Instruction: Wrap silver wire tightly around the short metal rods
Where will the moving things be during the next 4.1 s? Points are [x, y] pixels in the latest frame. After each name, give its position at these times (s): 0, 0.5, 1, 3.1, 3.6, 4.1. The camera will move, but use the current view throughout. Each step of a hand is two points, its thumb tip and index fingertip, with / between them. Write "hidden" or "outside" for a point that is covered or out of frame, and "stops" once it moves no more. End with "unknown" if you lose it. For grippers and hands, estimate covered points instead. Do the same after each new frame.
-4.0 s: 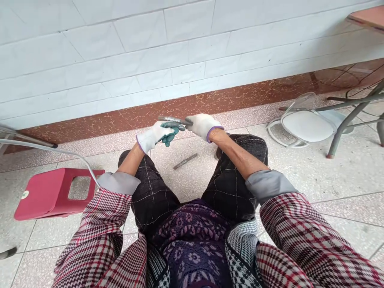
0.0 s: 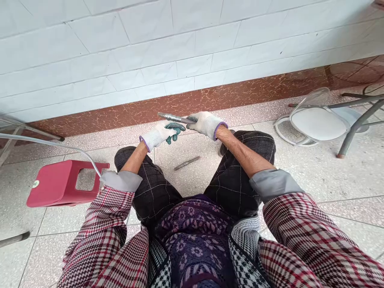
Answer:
short thin dark metal rod: [187, 163] [187, 163] [183, 161] [179, 158] stops

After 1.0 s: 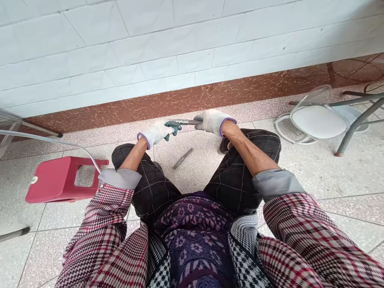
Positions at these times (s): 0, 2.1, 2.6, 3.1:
metal rod wrapped with silver wire: [192, 122] [185, 125] [186, 123] [186, 121]
right hand: [189, 121]/[189, 120] [189, 129]/[187, 126] unknown

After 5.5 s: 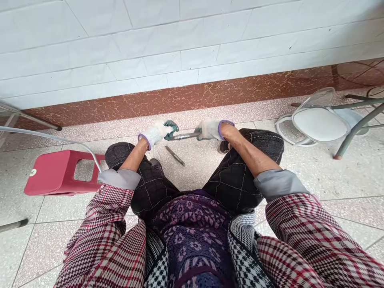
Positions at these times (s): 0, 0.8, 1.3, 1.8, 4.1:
metal rod wrapped with silver wire: hidden [185, 122] [189, 124] [192, 127] [194, 129]
left hand: [176, 131]/[177, 129] [179, 139]/[183, 138] [176, 135]/[178, 134] [177, 135]/[181, 131] [182, 132]/[181, 131]

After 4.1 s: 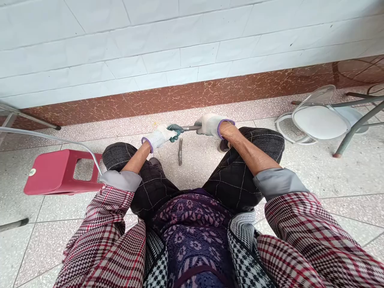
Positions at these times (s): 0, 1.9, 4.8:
metal rod wrapped with silver wire: [193, 128] [189, 143] [192, 122]
right hand: [194, 116]/[193, 118] [190, 138]/[193, 136] [197, 129]/[197, 128]

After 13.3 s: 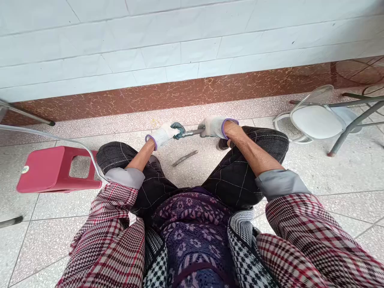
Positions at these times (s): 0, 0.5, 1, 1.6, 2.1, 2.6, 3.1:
metal rod wrapped with silver wire: [192, 117] [192, 117] [188, 116] [184, 111] [177, 110] [163, 112] [150, 113]
short thin dark metal rod: [185, 158] [183, 158] [179, 154] [180, 144] stops
left hand: [182, 133]/[185, 131] [184, 133]/[187, 130] [181, 121]/[182, 115] [182, 110]/[183, 110] [177, 106]/[178, 104] unknown

